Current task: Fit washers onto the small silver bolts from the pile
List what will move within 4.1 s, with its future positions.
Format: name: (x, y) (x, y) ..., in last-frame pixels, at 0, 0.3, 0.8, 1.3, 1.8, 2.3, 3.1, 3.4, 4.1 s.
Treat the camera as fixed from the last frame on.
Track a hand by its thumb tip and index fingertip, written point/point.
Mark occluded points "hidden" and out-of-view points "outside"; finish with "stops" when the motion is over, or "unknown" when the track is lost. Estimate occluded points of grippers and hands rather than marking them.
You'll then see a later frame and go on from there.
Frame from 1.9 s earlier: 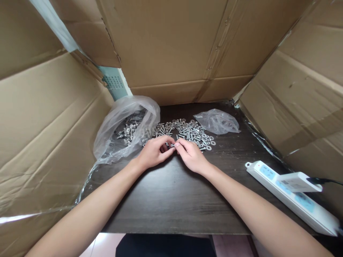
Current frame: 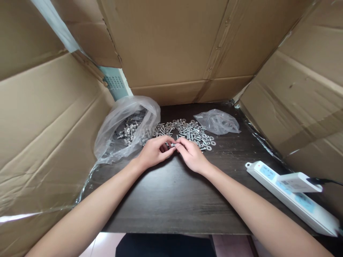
right hand: (176, 144)/(175, 149) (176, 144)/(175, 149) (177, 144)/(175, 149) (177, 144)/(175, 149) (177, 143)/(176, 149) (176, 144)/(176, 150) (177, 142)/(181, 152) (177, 143)/(178, 149) (177, 144)/(175, 149)

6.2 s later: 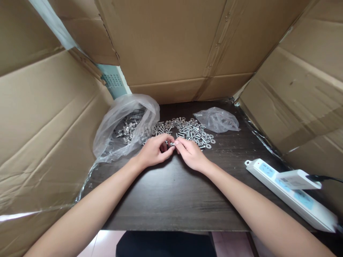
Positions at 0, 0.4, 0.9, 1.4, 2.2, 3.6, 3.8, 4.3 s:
right hand: (175, 141)/(178, 151) (174, 143)/(178, 152) (174, 142)/(179, 152) (176, 140)/(180, 151) (176, 139)/(181, 152) (182, 135)/(182, 143) (184, 136)/(182, 143) (188, 132)/(195, 146)

